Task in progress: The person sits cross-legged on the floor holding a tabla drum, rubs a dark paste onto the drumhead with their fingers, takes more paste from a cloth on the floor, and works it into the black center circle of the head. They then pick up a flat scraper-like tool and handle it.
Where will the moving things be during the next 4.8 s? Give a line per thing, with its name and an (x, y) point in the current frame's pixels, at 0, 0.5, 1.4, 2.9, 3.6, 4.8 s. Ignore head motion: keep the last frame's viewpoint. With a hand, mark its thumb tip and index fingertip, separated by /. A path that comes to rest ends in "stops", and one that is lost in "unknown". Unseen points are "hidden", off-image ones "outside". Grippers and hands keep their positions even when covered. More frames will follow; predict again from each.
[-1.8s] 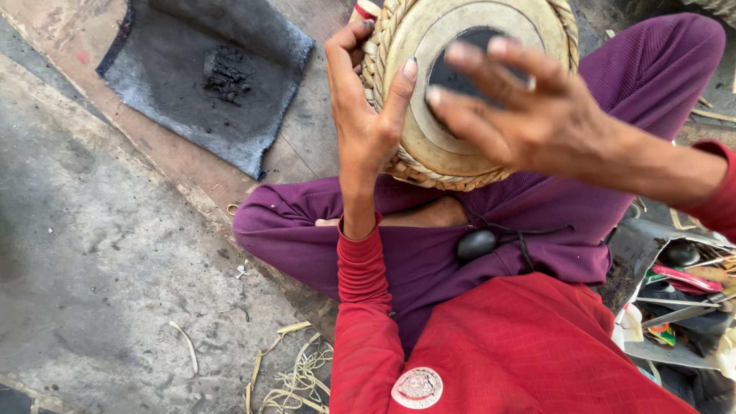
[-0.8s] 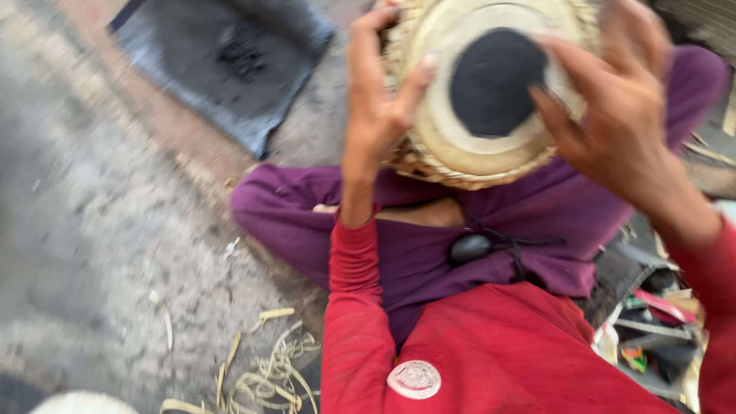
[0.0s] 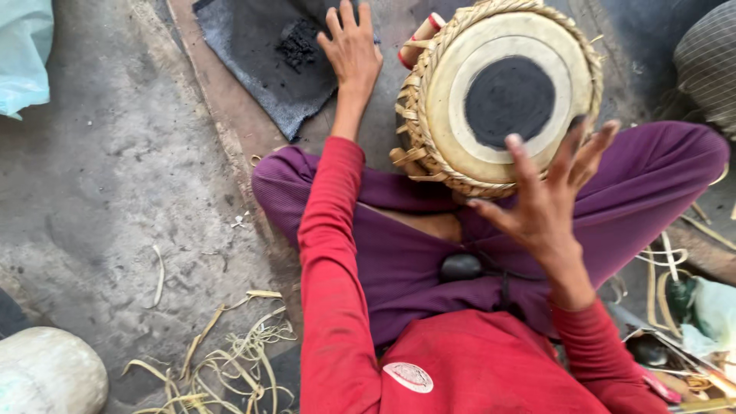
tabla drum: (504, 99) (504, 99) (504, 99) (504, 99) (463, 88) (496, 103)
blue-grey denim cloth: (276, 58) (274, 49) (281, 40) (287, 52) stops
left hand: (371, 39)/(362, 1) (266, 59)/(273, 63) (307, 63)/(278, 69) (436, 170)/(415, 132) (400, 84)/(404, 46) (344, 101)/(330, 83)
right hand: (478, 204)/(520, 142) (470, 199)/(500, 145) (471, 188)/(510, 123) (497, 169)/(549, 129) (584, 224)/(622, 208) unknown

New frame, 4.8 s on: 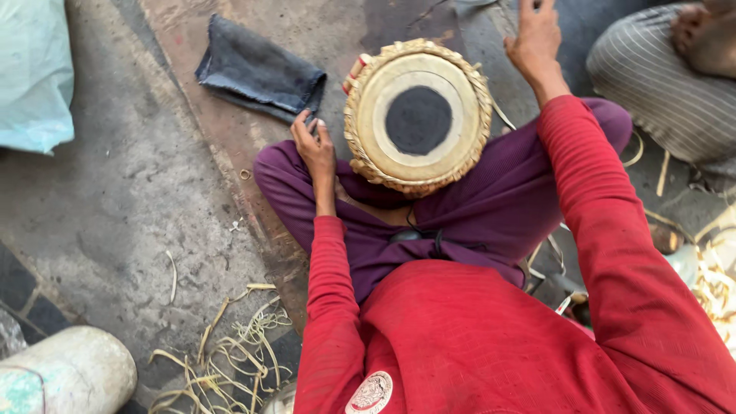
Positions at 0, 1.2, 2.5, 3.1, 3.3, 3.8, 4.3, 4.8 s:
flat metal scraper blade: hidden outside (437, 169) (485, 228) (492, 237) (479, 227) (460, 218) (458, 206)
left hand: (320, 118)/(307, 104) (328, 132)/(320, 121) (430, 191)/(425, 164) (433, 240)/(438, 236) (434, 243)/(440, 237) (423, 235)/(431, 232) (410, 223)/(421, 219) (411, 216)/(420, 211)

